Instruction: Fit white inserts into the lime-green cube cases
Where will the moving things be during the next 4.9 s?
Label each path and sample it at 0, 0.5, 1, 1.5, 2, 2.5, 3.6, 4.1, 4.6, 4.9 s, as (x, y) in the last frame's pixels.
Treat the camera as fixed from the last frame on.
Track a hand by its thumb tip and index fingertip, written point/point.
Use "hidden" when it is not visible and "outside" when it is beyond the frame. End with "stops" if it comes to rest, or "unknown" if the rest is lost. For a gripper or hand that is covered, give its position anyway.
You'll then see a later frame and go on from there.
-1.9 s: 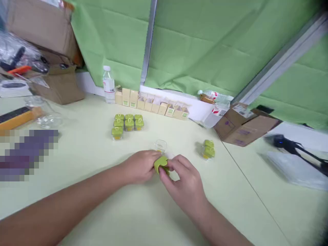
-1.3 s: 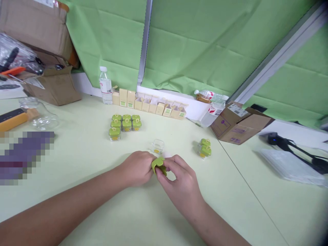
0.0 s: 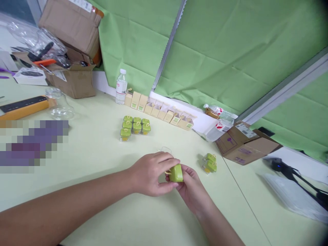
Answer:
lime-green cube case lid: (176, 174) (174, 171) (174, 174) (174, 172) (173, 170) (172, 167) (168, 163) (168, 164) (168, 166) (168, 166)
small yellow cord loop: (168, 173) (166, 169) (167, 172) (170, 170) (173, 169) (176, 167) (178, 166) (174, 165) stops
left hand: (176, 183)/(183, 165) (173, 179)/(181, 164) (172, 181)/(181, 166) (172, 180)/(180, 166) (170, 178)/(179, 166) (168, 174)/(179, 159) (164, 171)/(174, 155) (164, 173)/(173, 156) (164, 174)/(176, 158) (163, 175)/(175, 159)
right hand: (173, 171)/(172, 172) (173, 169)/(170, 170) (171, 173)/(172, 174) (176, 175)/(175, 176) (175, 174)/(179, 175) (179, 170)/(176, 166) (177, 169)/(177, 165) (176, 170)/(174, 167) (176, 171)/(174, 170) (176, 171)/(173, 170)

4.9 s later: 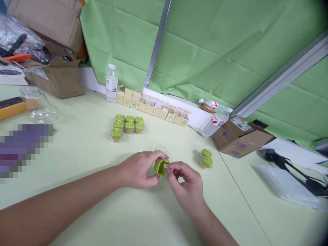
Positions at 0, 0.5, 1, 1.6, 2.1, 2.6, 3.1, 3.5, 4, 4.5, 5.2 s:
lime-green cube case lid: (161, 167) (161, 167) (163, 160) (152, 163) (152, 166) stops
small yellow cord loop: (166, 167) (164, 168) (171, 162) (161, 168) (167, 171) (167, 171) (169, 173) (171, 169) stops
left hand: (156, 176)/(168, 159) (156, 176)/(170, 159) (159, 166)/(164, 155) (145, 168)/(151, 160) (149, 147)/(146, 153) (147, 143)/(144, 152) (149, 148)/(141, 155) (150, 149)/(140, 155) (150, 150)/(140, 155) (149, 153)/(143, 159) (149, 153)/(142, 159)
right hand: (169, 171)/(166, 170) (167, 173)/(163, 173) (172, 164)/(171, 162) (166, 169)/(162, 168) (175, 161)/(172, 160) (172, 170)/(175, 178) (174, 174)/(175, 179) (175, 171)/(177, 177) (175, 172)/(180, 178) (176, 169)/(179, 178) (177, 171)/(177, 177)

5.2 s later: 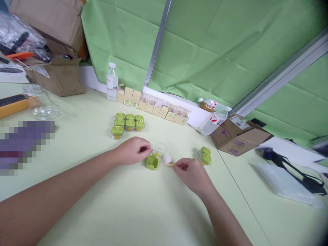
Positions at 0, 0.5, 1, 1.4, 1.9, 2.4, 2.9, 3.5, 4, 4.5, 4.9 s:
lime-green cube case lid: (152, 163) (153, 162) (153, 163) (157, 159) (155, 154) (155, 154) (157, 156) (159, 161) (159, 170) (165, 172) (160, 168)
small yellow cord loop: (171, 165) (174, 159) (175, 157) (174, 157) (167, 160) (167, 158) (172, 155) (164, 163) hidden hidden hidden
left hand: (149, 150)/(143, 155) (151, 161)/(147, 157) (150, 170)/(149, 163) (154, 167)/(156, 157) (152, 161)/(152, 153) (152, 161)/(152, 152) (153, 163)/(156, 153) (154, 167)/(159, 159) (156, 170)/(158, 166) (158, 168)/(159, 167) (158, 167)/(158, 165)
right hand: (177, 167)/(176, 173) (177, 160)/(178, 163) (178, 159)/(177, 159) (178, 156)/(175, 154) (169, 158)/(166, 158) (171, 157)/(168, 157) (176, 157)/(172, 154) (167, 168)/(164, 166) (168, 170)/(163, 172) (166, 172)/(162, 176) (165, 170)/(159, 171)

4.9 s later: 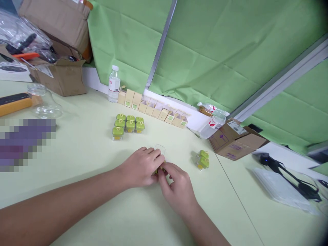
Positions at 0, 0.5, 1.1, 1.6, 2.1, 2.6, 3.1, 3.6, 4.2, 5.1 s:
lime-green cube case lid: (159, 170) (158, 169) (157, 171) (159, 171) (165, 170) (166, 168) (167, 167) (162, 173) (157, 178) (153, 161)
left hand: (157, 169)/(157, 166) (154, 168)/(156, 165) (155, 167)/(157, 166) (155, 167)/(158, 167) (159, 172)/(166, 164) (165, 162)/(161, 164) (165, 159)/(162, 164) (159, 179)/(176, 161) (160, 179)/(175, 168) (158, 164)/(159, 159)
right hand: (164, 172)/(158, 173) (164, 169)/(158, 169) (163, 170)/(157, 170) (162, 169)/(159, 173) (166, 166)/(167, 165) (166, 167)/(168, 165) (167, 165)/(169, 166) (160, 170)/(163, 169) (158, 173)/(160, 175) (172, 164)/(170, 160)

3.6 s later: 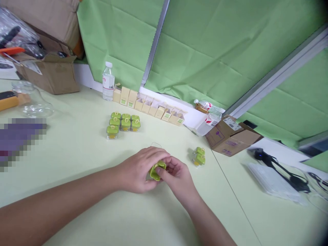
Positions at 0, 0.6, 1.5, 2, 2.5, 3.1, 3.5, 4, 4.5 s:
lime-green cube case lid: (157, 171) (152, 176) (148, 159) (148, 158) (148, 159) (149, 160) (150, 162) (150, 167) (151, 166)
white rounded insert: hidden hidden (167, 159) (164, 161) (163, 162) (156, 161) (154, 162) (152, 166) (154, 166)
left hand: (155, 177)/(171, 158) (156, 177)/(171, 166) (154, 162)/(154, 157) (150, 159)/(155, 154) (151, 161)/(154, 156) (151, 162)/(154, 157) (149, 161)/(154, 158) (148, 169)/(154, 165) (156, 172)/(162, 163)
right hand: (156, 168)/(159, 167) (153, 171)/(155, 173) (167, 161)/(166, 158) (168, 162)/(164, 156) (165, 164)/(163, 157) (159, 166)/(158, 155) (155, 166)/(153, 156) (151, 171)/(149, 163) (155, 171)/(156, 163)

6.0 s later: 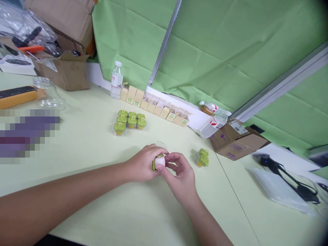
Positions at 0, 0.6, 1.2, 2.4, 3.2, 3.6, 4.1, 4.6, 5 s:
lime-green cube case lid: (157, 163) (157, 162) (159, 162) (171, 154) (165, 159) (162, 161) (170, 160) (201, 166) (200, 164)
small yellow cord loop: hidden hidden hidden (177, 152) (169, 156) (171, 157) (174, 157) (208, 165) (206, 158)
clear cube case base: (161, 145) (161, 145) (161, 145) (161, 155) (162, 165) (160, 165) (168, 166) (199, 171) (198, 169)
left hand: (163, 168)/(168, 159) (167, 169)/(170, 155) (166, 168)/(166, 155) (162, 161)/(164, 140) (163, 170)/(167, 150) (162, 170)/(167, 151) (160, 166)/(165, 145) (159, 164)/(164, 143) (157, 158)/(162, 147)
right hand: (160, 165)/(166, 159) (167, 158)/(160, 161) (164, 162)/(163, 162) (178, 152)/(176, 152) (171, 158)/(166, 155) (166, 159)/(163, 156) (173, 157)/(170, 157) (204, 164)/(203, 167) (202, 157)/(202, 155)

